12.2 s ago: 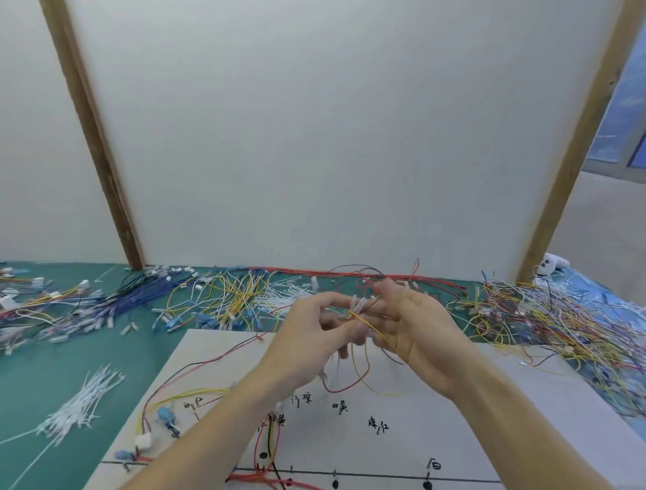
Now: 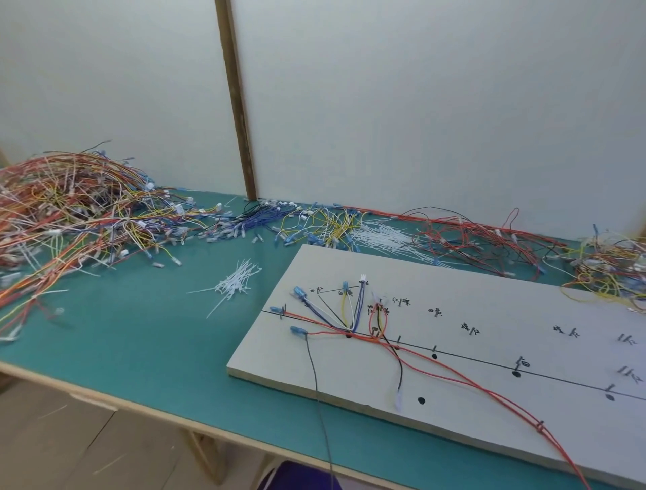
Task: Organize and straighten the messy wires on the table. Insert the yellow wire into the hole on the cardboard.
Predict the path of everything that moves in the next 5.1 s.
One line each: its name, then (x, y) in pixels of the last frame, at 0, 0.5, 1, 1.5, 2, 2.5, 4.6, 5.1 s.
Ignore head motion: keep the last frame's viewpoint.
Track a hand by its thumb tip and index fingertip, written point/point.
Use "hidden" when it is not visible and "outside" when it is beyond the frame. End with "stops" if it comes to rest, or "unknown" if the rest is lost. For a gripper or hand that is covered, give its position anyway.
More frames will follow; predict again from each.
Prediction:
multicolored wire harness with white connector: hidden hidden hidden (353, 318) (340, 338) (344, 341) hidden hidden

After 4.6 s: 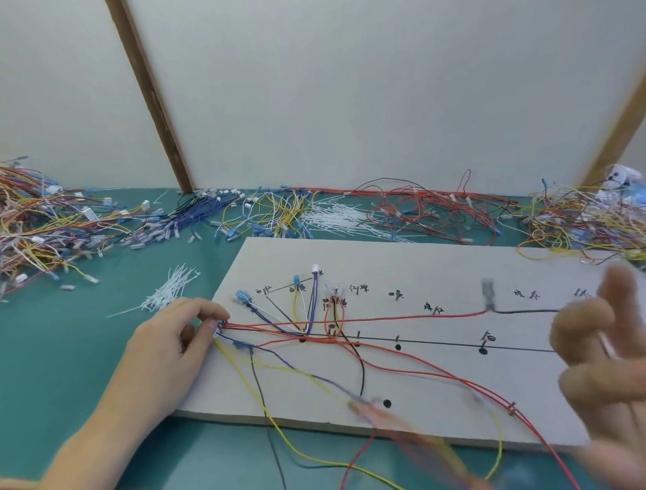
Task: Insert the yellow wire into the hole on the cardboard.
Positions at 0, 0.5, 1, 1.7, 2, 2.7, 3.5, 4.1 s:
multicolored wire harness with white connector: hidden hidden hidden (387, 339) (412, 341) (426, 329) (437, 317) (433, 315)

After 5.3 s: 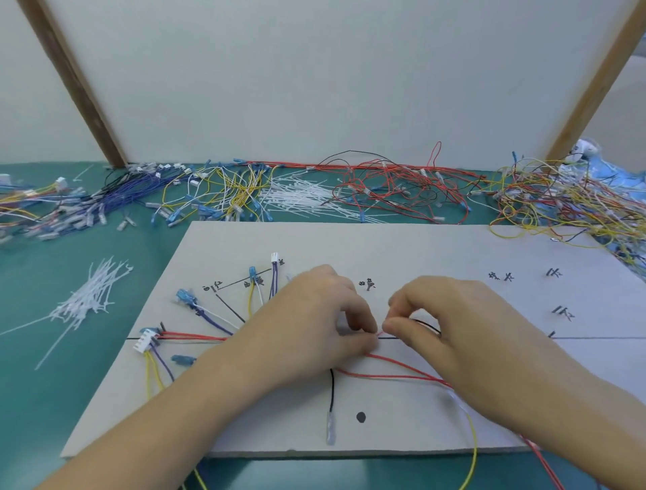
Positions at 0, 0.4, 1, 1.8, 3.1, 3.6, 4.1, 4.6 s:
multicolored wire harness with white connector: (382, 332) (366, 340) (368, 336) (375, 335) (362, 334) (359, 339) (380, 343) (386, 341)
left hand: (382, 337)/(377, 334) (354, 335)/(374, 328) (363, 313)/(354, 274) (369, 325)/(376, 322) (325, 311)/(327, 317) (334, 332)/(345, 330) (359, 335)/(368, 334) (372, 341)/(377, 341)
right hand: (387, 320)/(393, 333) (371, 336)/(365, 349) (359, 311)/(349, 310) (404, 280)/(379, 281) (323, 272)/(316, 278) (386, 392)/(352, 352) (422, 320)/(384, 289) outside

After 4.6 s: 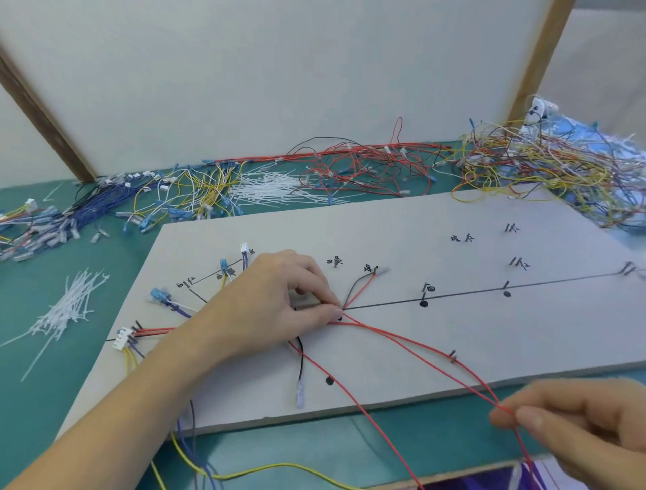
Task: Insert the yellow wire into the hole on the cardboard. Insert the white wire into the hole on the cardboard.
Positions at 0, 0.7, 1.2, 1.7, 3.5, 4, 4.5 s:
multicolored wire harness with white connector: (345, 308) (303, 317) (324, 310) hidden hidden hidden hidden
left hand: (338, 312)/(342, 310) (440, 342)/(451, 348) (439, 346)/(464, 347) unknown
right hand: (536, 429)/(487, 419) (529, 387)/(531, 402) (520, 408)/(506, 392) unknown

